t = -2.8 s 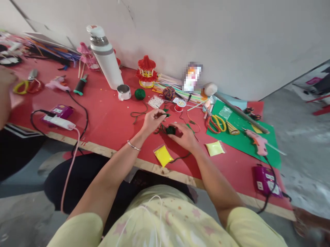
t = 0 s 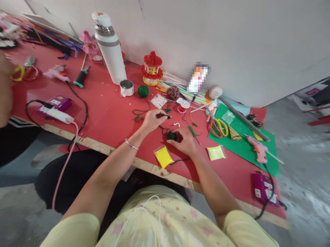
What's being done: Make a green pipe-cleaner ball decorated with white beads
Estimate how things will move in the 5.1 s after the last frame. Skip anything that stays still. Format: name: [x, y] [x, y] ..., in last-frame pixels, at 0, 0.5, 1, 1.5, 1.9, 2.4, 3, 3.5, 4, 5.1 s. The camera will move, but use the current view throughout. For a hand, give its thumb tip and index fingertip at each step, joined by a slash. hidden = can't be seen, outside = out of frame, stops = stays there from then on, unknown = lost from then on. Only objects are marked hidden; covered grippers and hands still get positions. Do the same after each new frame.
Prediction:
small green pipe-cleaner ball: [168, 117] [165, 118] [176, 120] stops
needle with red thread: hidden hidden hidden [180, 105] [180, 109] [185, 104] [184, 108] [185, 111] hidden hidden
left hand: [165, 117]/[166, 117] [161, 117]/[163, 115] [159, 113]/[161, 113] [170, 108]/[168, 111] [181, 107]/[176, 110] [181, 117]/[177, 116] [175, 116]/[173, 115] [170, 113]/[170, 113] [154, 97]/[155, 98] [146, 99]/[150, 97]
right hand: [168, 140]/[172, 133] [176, 115]/[175, 114] [178, 109]/[175, 109] [181, 108]/[178, 103] [180, 116]/[181, 113] [187, 104]/[189, 102] [185, 109]/[186, 108] [186, 114]/[185, 113] [163, 115]/[160, 113] [160, 100]/[154, 99]

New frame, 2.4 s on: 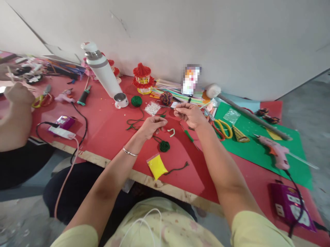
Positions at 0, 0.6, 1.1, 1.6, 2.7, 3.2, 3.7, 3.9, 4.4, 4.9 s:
clear bag of white beads: [152, 108] [152, 108] [152, 108] [152, 108] [155, 113] [164, 112] [163, 112] [160, 114] [167, 116] [159, 113]
needle with red thread: [173, 110] [172, 114] [177, 116] hidden hidden hidden hidden hidden hidden hidden
left hand: [170, 123]/[168, 122] [165, 123]/[165, 122] [162, 120]/[162, 120] [147, 106]/[149, 106] [140, 109]/[145, 105] [145, 110]/[148, 106] [151, 108]/[152, 109] [148, 117]/[149, 117] [157, 123]/[157, 121] [161, 117]/[162, 119]
right hand: [175, 110]/[177, 107] [173, 115]/[175, 113] [178, 119]/[177, 118] [156, 122]/[154, 121] [153, 108]/[148, 108] [164, 106]/[162, 108] [164, 106]/[163, 108] [163, 108]/[161, 110] [172, 111]/[171, 112] [166, 108]/[164, 110]

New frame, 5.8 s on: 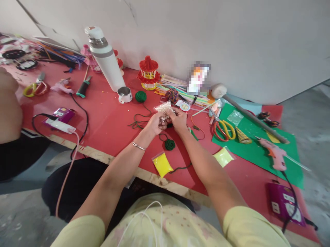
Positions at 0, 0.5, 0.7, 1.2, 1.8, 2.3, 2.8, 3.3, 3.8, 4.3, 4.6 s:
left hand: [167, 116]/[167, 117] [167, 117]/[167, 118] [165, 116]/[166, 117] [164, 113]/[166, 115] [165, 115]/[165, 116] [163, 113]/[165, 115] [162, 111]/[165, 114] [161, 112]/[161, 114] stops
right hand: [167, 109]/[166, 110] [168, 109]/[166, 110] [166, 110]/[165, 110] [167, 107]/[169, 105] [166, 108]/[167, 105] [168, 108]/[169, 104] [168, 106]/[169, 103] [165, 110]/[165, 103] stops

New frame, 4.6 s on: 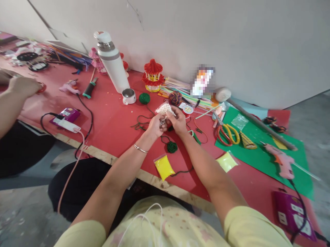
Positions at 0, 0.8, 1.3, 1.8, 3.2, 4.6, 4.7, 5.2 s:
right hand: [167, 113]/[168, 107] [173, 107]/[174, 100] [192, 85]/[211, 83] [194, 82]/[213, 77] [166, 114]/[166, 111] [165, 108]/[166, 108] stops

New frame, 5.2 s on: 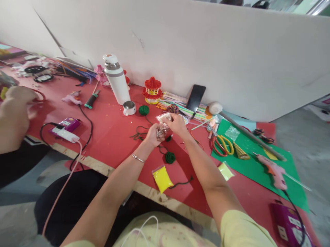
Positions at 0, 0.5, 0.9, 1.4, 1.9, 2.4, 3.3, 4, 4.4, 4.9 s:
needle with red thread: hidden hidden hidden hidden hidden [196, 137] [193, 139] [176, 131] [168, 133] [170, 133]
left hand: [162, 126]/[165, 128] [159, 120]/[160, 123] [160, 120]/[162, 123] [172, 129]/[170, 131] [171, 130]/[169, 131] [169, 127]/[166, 131] [163, 121]/[160, 128] [172, 126]/[173, 132] [170, 133]/[169, 132] [147, 131]/[149, 131]
right hand: [163, 119]/[165, 120] [162, 118]/[164, 108] [170, 118]/[167, 115] [178, 133]/[175, 130] [185, 127]/[183, 126] [198, 138]/[196, 138] [196, 141]/[191, 140] [178, 134]/[176, 133] [170, 138]/[167, 131] [172, 133]/[171, 135]

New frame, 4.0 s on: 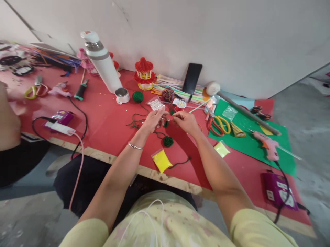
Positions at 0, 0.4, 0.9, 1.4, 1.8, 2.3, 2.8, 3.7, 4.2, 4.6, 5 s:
needle with red thread: [172, 115] [164, 118] [166, 118] [165, 118] [164, 119] [163, 119] [165, 118] [164, 118] [164, 119] [163, 119] [161, 121]
left hand: [167, 110]/[169, 117] [166, 118]/[165, 117] [143, 119]/[144, 118] [146, 116]/[148, 117] [147, 121]/[151, 122] [155, 126]/[156, 125] [160, 120]/[159, 120] [159, 117]/[157, 115] [161, 118]/[158, 115] [163, 119]/[161, 119] [162, 118]/[160, 122]
right hand: [174, 118]/[172, 117] [166, 122]/[163, 116] [168, 118]/[167, 120] [166, 119]/[165, 120] [165, 119]/[164, 121] [165, 120]/[164, 121] [167, 119]/[166, 120] [166, 120]/[164, 120] [165, 120]/[164, 120] [164, 120]/[163, 119] [163, 122]/[160, 117]

